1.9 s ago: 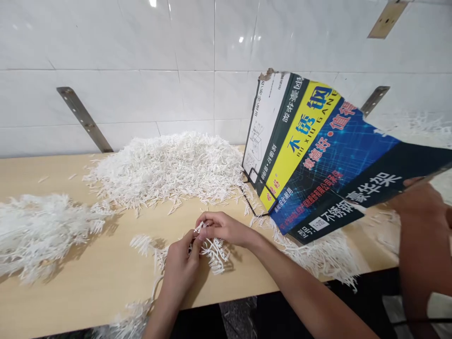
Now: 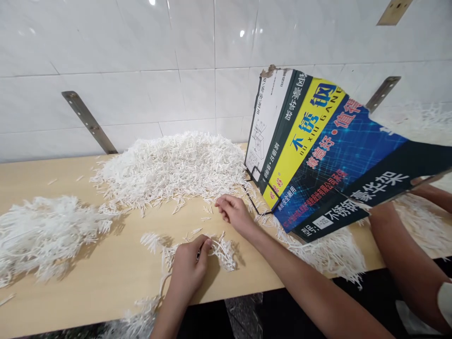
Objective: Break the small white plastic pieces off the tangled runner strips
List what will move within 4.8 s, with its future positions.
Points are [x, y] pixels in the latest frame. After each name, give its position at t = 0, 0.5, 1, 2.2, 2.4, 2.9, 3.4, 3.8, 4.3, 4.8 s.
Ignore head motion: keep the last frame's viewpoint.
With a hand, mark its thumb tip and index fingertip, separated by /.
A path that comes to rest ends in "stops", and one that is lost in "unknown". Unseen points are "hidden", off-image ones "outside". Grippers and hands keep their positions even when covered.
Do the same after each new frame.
white plastic runner strip with small pieces: [205, 250] [198, 237] [201, 233] [192, 239] [191, 238] [199, 242] [196, 247] stops
left hand: [211, 239]/[210, 256] [198, 230]/[201, 234] [197, 230]/[200, 235] [189, 230]/[191, 244] [191, 231]/[192, 240] [209, 237]/[213, 238] [207, 241]/[211, 252] [208, 241]/[213, 250] [209, 243]/[213, 253] [207, 236]/[212, 239]
right hand: [217, 199]/[215, 205] [208, 223]/[202, 222] [208, 224]/[203, 213] [209, 251]/[191, 226] [202, 239]/[194, 226] [207, 222]/[206, 218] [215, 207]/[212, 204] [209, 216]/[216, 230] [204, 219]/[209, 232] [203, 230]/[208, 238]

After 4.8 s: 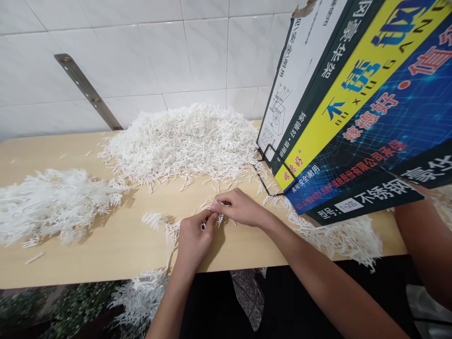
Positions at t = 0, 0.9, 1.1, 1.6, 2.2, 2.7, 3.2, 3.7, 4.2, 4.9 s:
white plastic runner strip with small pieces: [203, 220] [199, 220] [202, 215] [200, 216] [199, 215] [193, 218] [198, 220] [194, 215] [192, 217] [190, 217]
left hand: [215, 212]/[219, 215] [212, 213]/[213, 222] [212, 210]/[213, 219] [214, 211]/[213, 222] [210, 207]/[212, 214] [203, 209]/[206, 218] [210, 214]/[211, 223] [205, 206]/[208, 214] [202, 209]/[206, 218] [197, 208]/[201, 217]
right hand: [211, 206]/[215, 214] [229, 175]/[225, 177] [220, 191]/[213, 176] [215, 198]/[217, 200] [211, 208]/[215, 211] [231, 174]/[224, 183] [225, 181]/[223, 184] [207, 209]/[209, 208] [217, 189]/[214, 184] [236, 176]/[234, 188]

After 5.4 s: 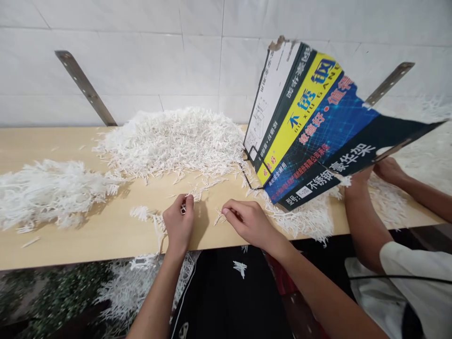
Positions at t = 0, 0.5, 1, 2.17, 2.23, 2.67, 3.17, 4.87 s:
white plastic runner strip with small pieces: [180, 207] [181, 211] [182, 209] [180, 210] [179, 208] [178, 211] [176, 249] [226, 233]
left hand: [191, 197]/[194, 203] [191, 199]/[194, 204] [193, 198]/[195, 204] [191, 196]/[195, 205] [190, 196]/[194, 204] [187, 199]/[192, 205] [184, 252]/[196, 248] [220, 288]/[207, 285]
right hand: [227, 211]/[225, 219] [241, 279]/[246, 250] [233, 267]/[243, 240] [216, 201]/[213, 193] [216, 216]/[215, 216] [208, 170]/[203, 172] [195, 191]/[194, 213] [228, 233]/[228, 238]

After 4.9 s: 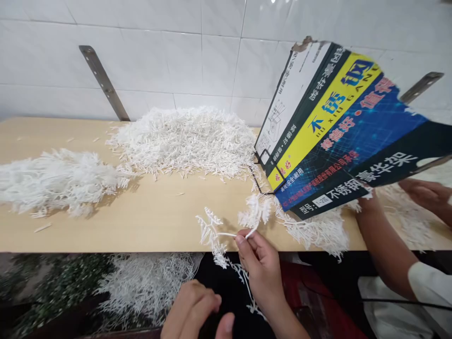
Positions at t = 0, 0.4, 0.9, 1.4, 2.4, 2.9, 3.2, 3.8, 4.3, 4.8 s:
white plastic runner strip with small pieces: [235, 235] [223, 252] [212, 231] [211, 233] [217, 237] [216, 230] [209, 234] [208, 233] [207, 233] [211, 232]
left hand: [228, 293]/[215, 288] [215, 241]/[217, 242] [210, 209]/[205, 215] [212, 210]/[209, 220] [214, 209]/[212, 220] [213, 203]/[212, 216] [212, 207]/[207, 223] [212, 208]/[209, 224] [211, 203]/[209, 219] [214, 207]/[211, 220]
right hand: [238, 235]/[236, 241] [221, 264]/[212, 269] [228, 224]/[223, 213] [211, 208]/[217, 216] [230, 182]/[227, 196] [212, 198]/[213, 206] [235, 180]/[233, 190] [225, 186]/[225, 199] [212, 200]/[211, 204] [222, 193]/[224, 173]

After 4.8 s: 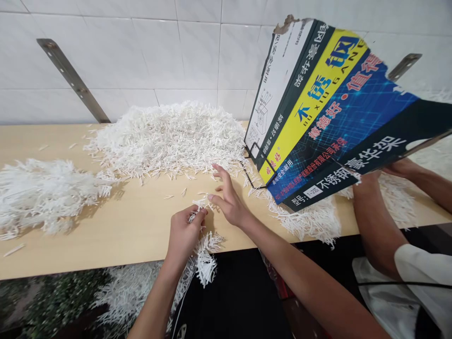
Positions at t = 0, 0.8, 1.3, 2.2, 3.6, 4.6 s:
left hand: [205, 209]/[202, 222] [209, 208]/[211, 214] [209, 213]/[211, 220] [210, 216]/[213, 222] [206, 213]/[209, 218] [204, 211]/[206, 217]
right hand: [211, 194]/[212, 172] [200, 208]/[200, 207] [222, 179]/[220, 179] [220, 181]/[217, 184] [219, 179]/[216, 186] [220, 187]/[217, 191]

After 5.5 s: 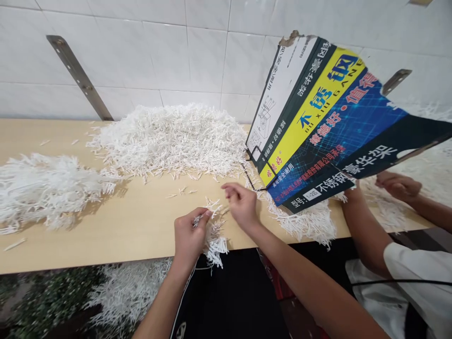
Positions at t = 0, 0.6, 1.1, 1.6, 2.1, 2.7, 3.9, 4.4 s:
white plastic runner strip with small pieces: [213, 234] [202, 232] [198, 234] [206, 234] [215, 227] [217, 231] stops
left hand: [209, 212]/[211, 219] [196, 209]/[199, 214] [192, 209]/[194, 213] [191, 210]/[196, 197] [203, 216]/[207, 212] [211, 211]/[205, 216] [208, 208]/[209, 206] [209, 209]/[210, 210]
right hand: [231, 185]/[224, 187] [224, 227]/[214, 231] [213, 195]/[201, 193] [211, 200]/[213, 201] [219, 202]/[210, 183] [215, 199]/[213, 193] [215, 204]/[216, 209] [210, 204]/[213, 209]

